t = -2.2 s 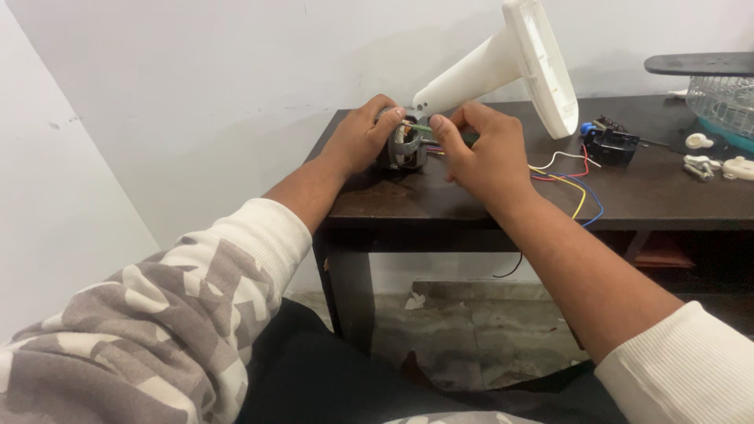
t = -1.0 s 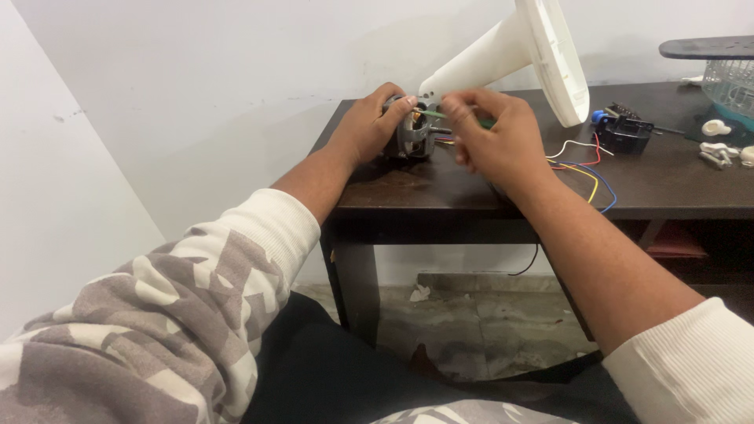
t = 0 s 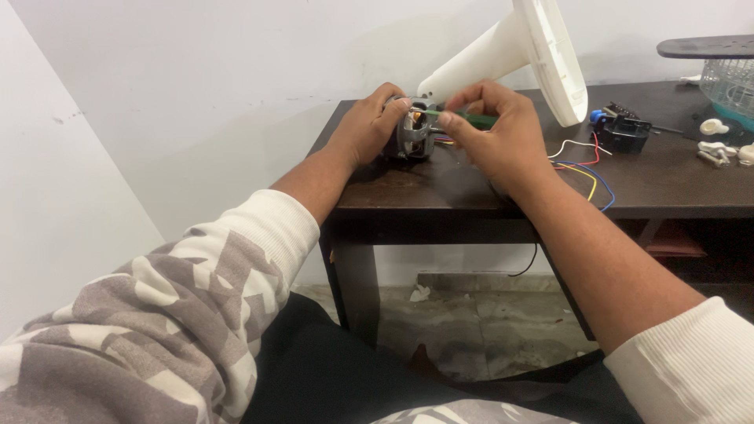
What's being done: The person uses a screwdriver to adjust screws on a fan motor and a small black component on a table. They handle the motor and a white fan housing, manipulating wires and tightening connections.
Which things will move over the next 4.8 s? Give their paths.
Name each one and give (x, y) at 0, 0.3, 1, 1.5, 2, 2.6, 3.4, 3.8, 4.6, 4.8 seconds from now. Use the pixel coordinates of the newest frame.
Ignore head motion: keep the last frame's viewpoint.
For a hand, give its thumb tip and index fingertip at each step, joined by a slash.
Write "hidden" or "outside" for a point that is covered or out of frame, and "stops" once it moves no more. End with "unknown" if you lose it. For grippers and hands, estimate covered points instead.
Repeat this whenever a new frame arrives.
green screwdriver: (455, 117) (454, 116) (451, 115) (451, 115) (450, 114) (452, 113) (456, 113) (453, 113) (490, 103) (466, 128)
right hand: (447, 113)/(453, 113) (449, 112)/(456, 116) (456, 105)/(458, 124) (458, 105)/(460, 125) (457, 106)/(462, 118) (459, 101)/(460, 117) (464, 92)/(463, 114) (459, 96)/(460, 128) (474, 104)/(470, 101) (460, 133)/(460, 129)

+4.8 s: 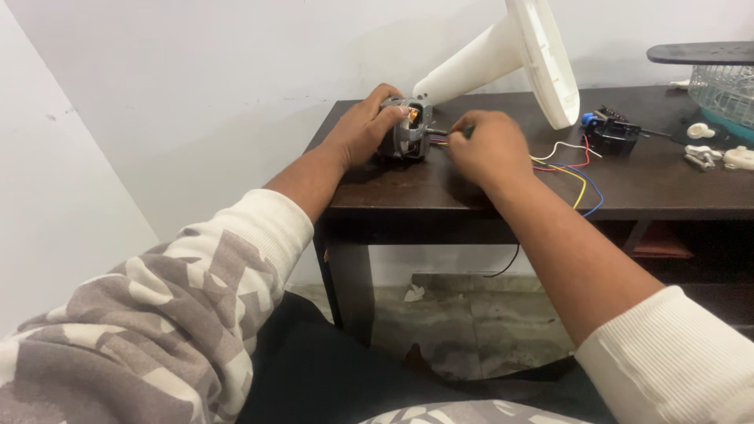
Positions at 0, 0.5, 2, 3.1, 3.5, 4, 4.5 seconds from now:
green screwdriver: (462, 132) (428, 155) (428, 155) (428, 155) (428, 155) (428, 155) (419, 151)
left hand: (403, 111)/(401, 103) (399, 113)/(400, 103) (401, 114)/(398, 104) (389, 116)/(386, 101) (381, 110)/(385, 90) (362, 72)/(364, 96) (403, 105)/(388, 75)
right hand: (456, 136)/(456, 132) (411, 100)/(427, 109) (426, 110)/(435, 111) (744, 165)/outside (710, 165)/(721, 167) (573, 98)/(553, 98) (424, 161)/(412, 147)

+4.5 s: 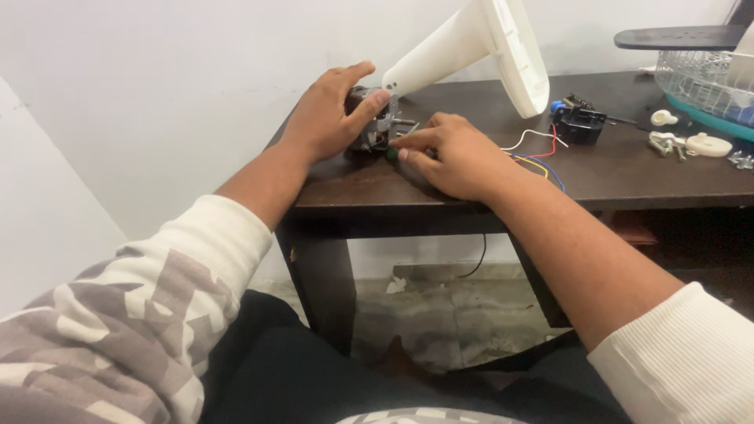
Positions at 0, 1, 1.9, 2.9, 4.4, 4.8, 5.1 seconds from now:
green screwdriver: (399, 146) (422, 146) (452, 119) (424, 133) (422, 134) stops
left hand: (382, 97)/(366, 65) (366, 92)/(367, 89) (371, 89)/(343, 77) (387, 97)/(363, 102) (378, 86)/(371, 93) stops
right hand: (406, 156)/(393, 141) (406, 157)/(409, 143) (441, 103)/(452, 117) (410, 132)/(420, 132) (407, 123)/(414, 135) (405, 132)/(411, 135) (406, 134)/(413, 139)

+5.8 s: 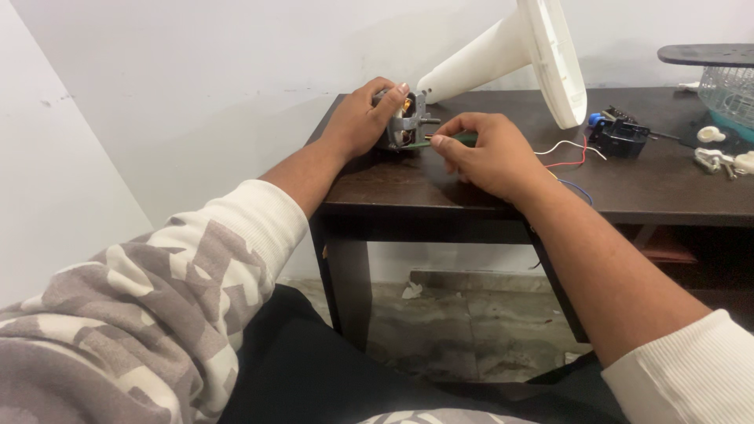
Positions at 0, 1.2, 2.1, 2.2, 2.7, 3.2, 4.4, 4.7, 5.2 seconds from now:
grey metal fan motor with wires: (402, 122) (402, 124) (403, 127) (405, 126) (407, 127) (406, 126) (391, 128) (394, 128) (387, 130)
green screwdriver: (442, 141) (440, 147) (433, 149) (439, 148) (458, 134) (456, 135) (444, 145) (445, 140) (447, 138)
left hand: (405, 89)/(399, 100) (404, 89)/(397, 99) (404, 91)/(400, 103) (404, 90)/(400, 102) (409, 90)/(405, 100) (409, 91)/(407, 99) (378, 88)/(397, 79) (396, 81)/(401, 105) (383, 93)/(403, 96)
right hand: (436, 141)/(441, 146) (434, 153)/(438, 141) (436, 140)/(448, 154) (433, 150)/(439, 151) (446, 140)/(443, 139) (451, 139)/(447, 132) (459, 145)/(454, 155) (462, 139)/(460, 147) (462, 140)/(460, 145)

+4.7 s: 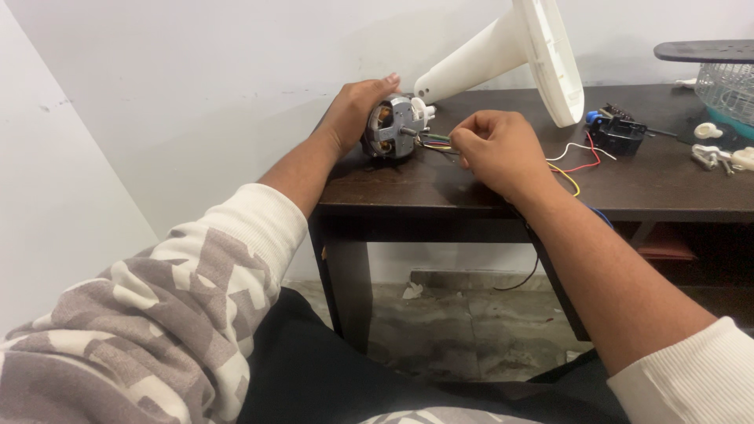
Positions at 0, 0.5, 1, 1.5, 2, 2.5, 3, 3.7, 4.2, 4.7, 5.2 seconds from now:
green screwdriver: (443, 138) (444, 137) (447, 122) (447, 144) (452, 134) (445, 139) (445, 141) (459, 130) (466, 112) (457, 121) (460, 125)
left hand: (393, 80)/(398, 104) (380, 92)/(399, 95) (377, 97)/(401, 96) (392, 79)/(399, 102) (376, 82)/(394, 94) (386, 86)/(387, 86) (383, 85)/(378, 89) (373, 84)/(325, 43) (376, 84)/(332, 46) (379, 82)/(339, 47) (379, 81)/(329, 52)
right hand: (460, 137)/(458, 145) (460, 138)/(457, 143) (458, 127)/(459, 128) (440, 146)/(444, 143) (444, 128)/(445, 130) (436, 143)/(428, 140) (436, 144)/(429, 142) (453, 128)/(443, 122) (455, 116)/(452, 108) (444, 111)/(445, 133) (448, 113)/(450, 138)

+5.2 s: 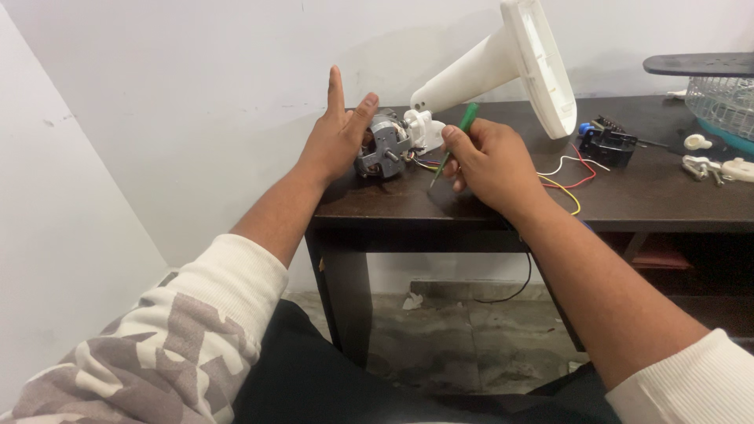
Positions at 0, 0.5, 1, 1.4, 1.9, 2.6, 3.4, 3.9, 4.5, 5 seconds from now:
grey metal fan motor with wires: (382, 147) (382, 146) (376, 143) (382, 142) (392, 136) stops
green screwdriver: (456, 140) (456, 142) (493, 110) (471, 107) (451, 121) (429, 162) stops
left hand: (375, 97)/(326, 67) (372, 97)/(331, 65) (336, 76)/(280, 52) (364, 119)/(381, 104) (386, 125)/(384, 97) (401, 123)/(361, 91) (385, 110)/(368, 95) (374, 113)/(368, 94) (373, 118)/(372, 98) (378, 120)/(378, 98)
right hand: (444, 128)/(447, 153) (446, 132)/(450, 157) (522, 83)/(487, 94) (481, 116)/(478, 119) (460, 131)/(459, 123) (435, 156)/(438, 174) (430, 156)/(436, 174) (430, 157)/(435, 171) (430, 161)/(440, 172) (430, 163)/(441, 174)

